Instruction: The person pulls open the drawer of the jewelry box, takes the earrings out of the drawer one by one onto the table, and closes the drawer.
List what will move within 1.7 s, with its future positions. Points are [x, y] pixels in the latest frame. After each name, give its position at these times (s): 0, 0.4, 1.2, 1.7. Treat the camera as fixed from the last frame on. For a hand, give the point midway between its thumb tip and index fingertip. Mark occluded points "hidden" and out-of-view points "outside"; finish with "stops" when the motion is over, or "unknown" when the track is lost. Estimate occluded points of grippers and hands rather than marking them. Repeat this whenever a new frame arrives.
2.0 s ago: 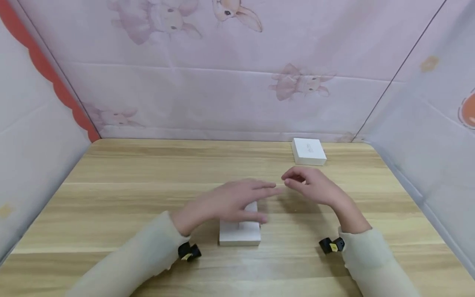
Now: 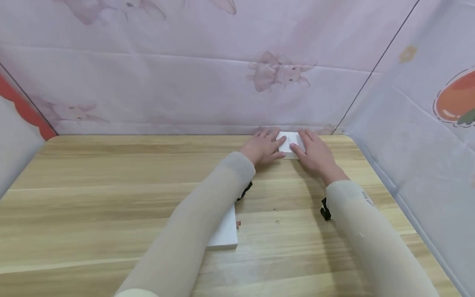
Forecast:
small white jewelry box: [290, 144] [286, 146] [266, 149] hidden
right hand: [291, 137] [289, 139] [266, 144] unknown

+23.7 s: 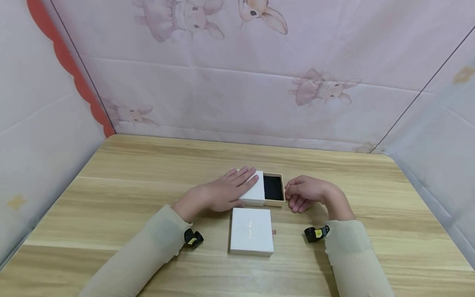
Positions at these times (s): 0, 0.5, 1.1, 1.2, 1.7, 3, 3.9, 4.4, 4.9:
small silver earring: hidden [266, 193] [266, 193] [266, 193] [266, 193] [266, 193] [266, 193] [268, 193] [275, 186]
right hand: [283, 195] [285, 196] [287, 196] [287, 196] [287, 195] [267, 194] [265, 195] [267, 194] [273, 186]

